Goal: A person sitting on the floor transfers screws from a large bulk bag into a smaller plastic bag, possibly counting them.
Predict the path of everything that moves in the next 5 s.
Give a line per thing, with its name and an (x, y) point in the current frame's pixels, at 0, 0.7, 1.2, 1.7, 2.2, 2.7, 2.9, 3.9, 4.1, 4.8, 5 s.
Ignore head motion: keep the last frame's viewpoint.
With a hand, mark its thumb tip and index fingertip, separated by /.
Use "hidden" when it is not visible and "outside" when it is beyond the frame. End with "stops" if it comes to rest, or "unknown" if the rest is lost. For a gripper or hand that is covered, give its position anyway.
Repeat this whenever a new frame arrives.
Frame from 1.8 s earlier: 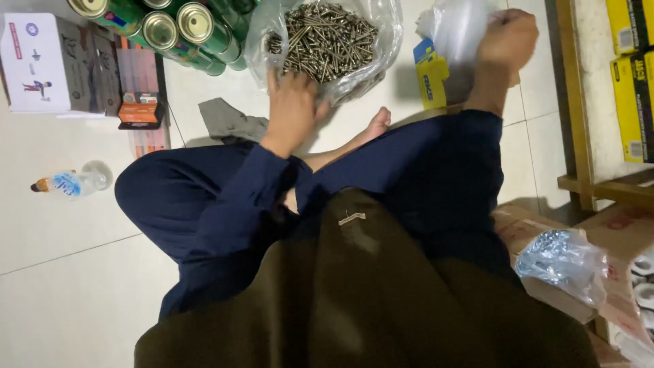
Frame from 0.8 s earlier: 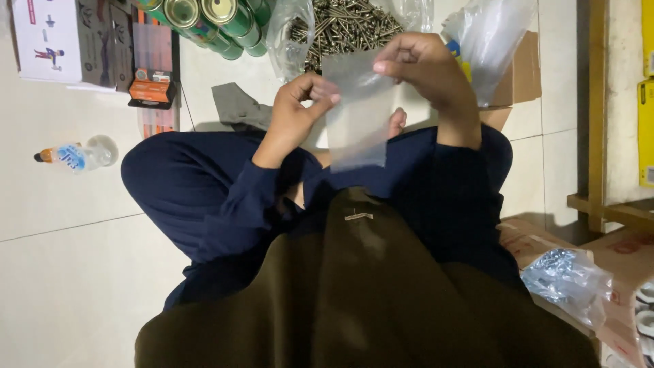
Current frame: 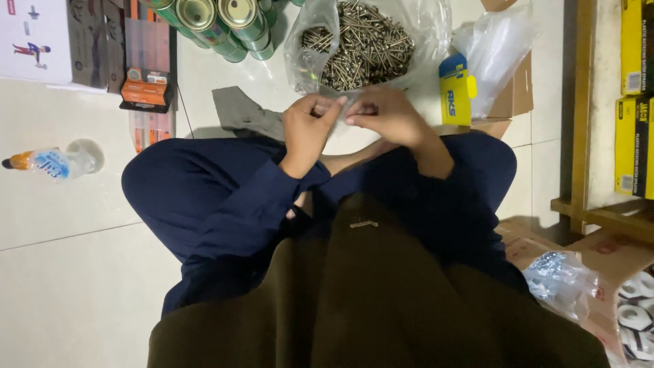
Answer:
metal screw: hidden hidden hidden hidden hidden hidden hidden hidden hidden (369, 69) (375, 54)
left hand: (343, 104)/(334, 108) (339, 116)/(336, 113) (329, 114)/(333, 106) (328, 109)/(328, 101) (336, 108)/(329, 108) (329, 109)/(331, 69) (322, 122)/(319, 121) (337, 91)/(339, 94) (334, 92)/(337, 92) (335, 96)/(336, 95) (333, 94)/(333, 95)
right hand: (351, 126)/(352, 118) (355, 101)/(356, 104) (367, 89)/(372, 84) (369, 88)/(365, 72) (394, 58)/(388, 46) (364, 71)/(366, 74) (364, 80)/(369, 70) (358, 81)/(358, 79) (347, 106)/(343, 90) (375, 72)/(377, 70) (392, 56)/(389, 54)

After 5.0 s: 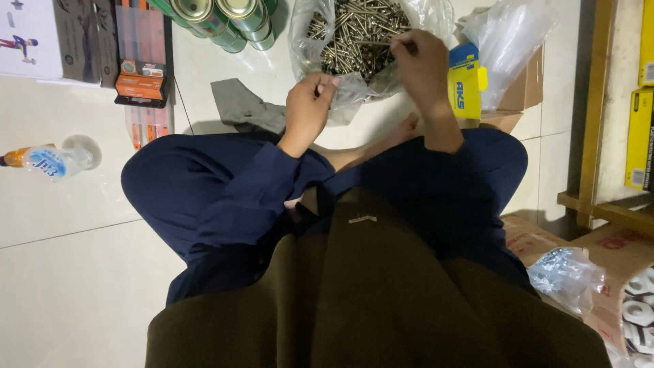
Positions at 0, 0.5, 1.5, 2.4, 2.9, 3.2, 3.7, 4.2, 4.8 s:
metal screw: (378, 43) (348, 81) hidden hidden hidden hidden hidden hidden hidden
left hand: (334, 84)/(335, 86) (334, 86)/(340, 79) (343, 93)/(344, 90) (343, 94)/(343, 92) (339, 88)/(342, 86) stops
right hand: (396, 45)/(392, 43) (360, 86)/(356, 81) (374, 64)/(371, 58) (371, 62)/(374, 67) (374, 72)/(378, 70) (381, 44)/(382, 45) (362, 67)/(361, 59) (378, 75)/(373, 73) (360, 79)/(360, 74)

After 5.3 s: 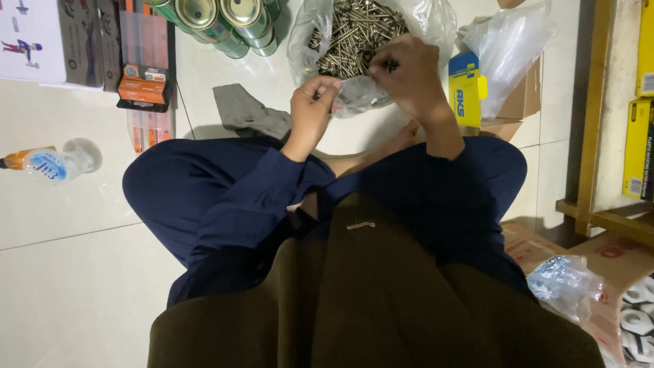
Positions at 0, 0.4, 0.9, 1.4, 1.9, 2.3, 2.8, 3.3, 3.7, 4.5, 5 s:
small clear plastic bag: (356, 97) (356, 97) (356, 96) (347, 98) (347, 89) (351, 90) (340, 89) (342, 83) (351, 86) (348, 95) (357, 92)
left hand: (336, 88)/(339, 86) (336, 90)/(342, 86) (335, 89)/(339, 84) (334, 87)/(337, 85) (331, 86)/(333, 80) (337, 88)/(332, 86) (329, 67)/(331, 69) (329, 59)/(336, 59) (331, 67)/(335, 65) (326, 81)/(333, 80) (339, 74)/(340, 77)
right hand: (371, 72)/(373, 66) (375, 57)/(376, 45) (387, 48)/(387, 50) (357, 96)/(355, 88) (359, 70)/(360, 33) (378, 46)/(371, 43) (345, 76)/(345, 66) (355, 68)/(348, 70) (381, 65)/(368, 64) (370, 77)/(368, 69) (382, 79)/(380, 74)

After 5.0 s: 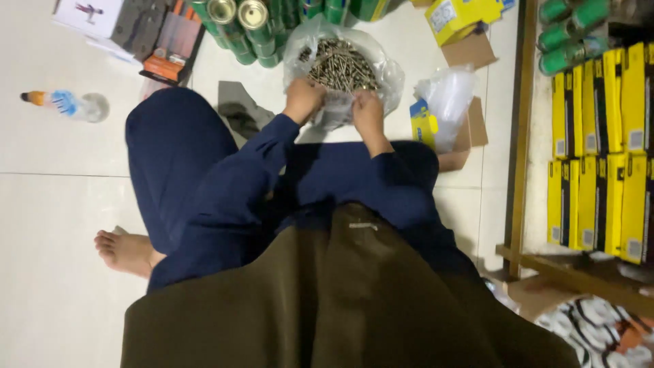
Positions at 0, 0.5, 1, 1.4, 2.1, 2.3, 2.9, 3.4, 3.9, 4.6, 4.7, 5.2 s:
small clear plastic bag: (334, 108) (316, 107) (320, 107) (316, 106) (319, 111) (313, 112) (318, 110) stops
metal screw: hidden hidden hidden hidden (319, 81) (310, 96) hidden hidden hidden hidden hidden hidden
left hand: (320, 91)/(321, 94) (310, 92)/(311, 91) (306, 92)/(307, 92) (303, 106)/(297, 97) (304, 103)/(297, 82) (303, 101)/(302, 92) (303, 99)/(302, 98) (307, 99)/(306, 101) (305, 92)/(310, 93) (301, 91)/(308, 93) (302, 92)/(308, 93) (301, 97)/(307, 96)
right hand: (356, 100)/(355, 96) (315, 97)/(318, 95) (342, 87)/(338, 81) (319, 83)/(320, 76) (318, 86)/(321, 83) (309, 104)/(310, 98) (336, 80)/(331, 78) (338, 88)/(339, 87) (343, 70)/(339, 64) (344, 81)/(338, 75) (338, 84)/(335, 78) (338, 76)/(340, 77)

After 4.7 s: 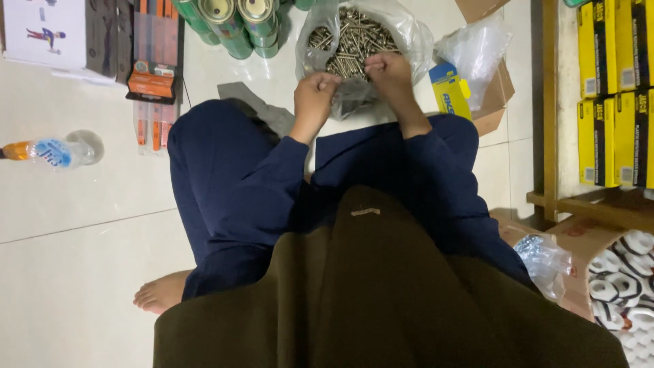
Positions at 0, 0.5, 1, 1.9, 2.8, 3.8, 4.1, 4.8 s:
metal screw: hidden hidden hidden hidden hidden (364, 64) (350, 84) hidden
left hand: (334, 84)/(339, 84) (332, 89)/(338, 87) (334, 86)/(340, 86) (333, 84)/(337, 85) (336, 85)/(338, 83) (330, 94)/(310, 60) (331, 94)/(333, 91) (335, 90)/(335, 91)
right hand: (370, 69)/(365, 63) (364, 59)/(367, 60) (368, 76)/(366, 70) (384, 68)/(382, 62) (365, 91)/(357, 89) (367, 61)/(369, 65) (356, 85)/(355, 82) (367, 83)/(371, 83)

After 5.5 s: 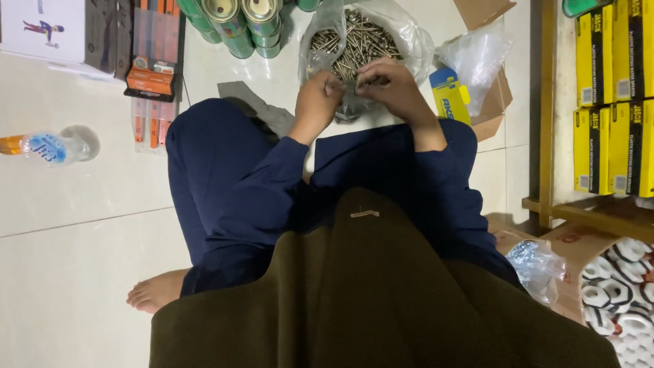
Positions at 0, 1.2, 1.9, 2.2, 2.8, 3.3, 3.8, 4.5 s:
metal screw: hidden hidden (377, 68) (349, 83) hidden hidden hidden hidden
left hand: (341, 92)/(338, 92) (344, 104)/(339, 97) (345, 92)/(339, 95) (347, 89)/(340, 92) (343, 96)/(340, 93) (341, 95)/(337, 91) (341, 90)/(336, 89) (345, 108)/(345, 84)
right hand: (358, 94)/(359, 86) (364, 82)/(365, 79) (383, 62)/(378, 55) (355, 85)/(354, 76) (360, 78)/(367, 79) (390, 54)/(386, 56) (362, 80)/(367, 75) (355, 76)/(363, 78)

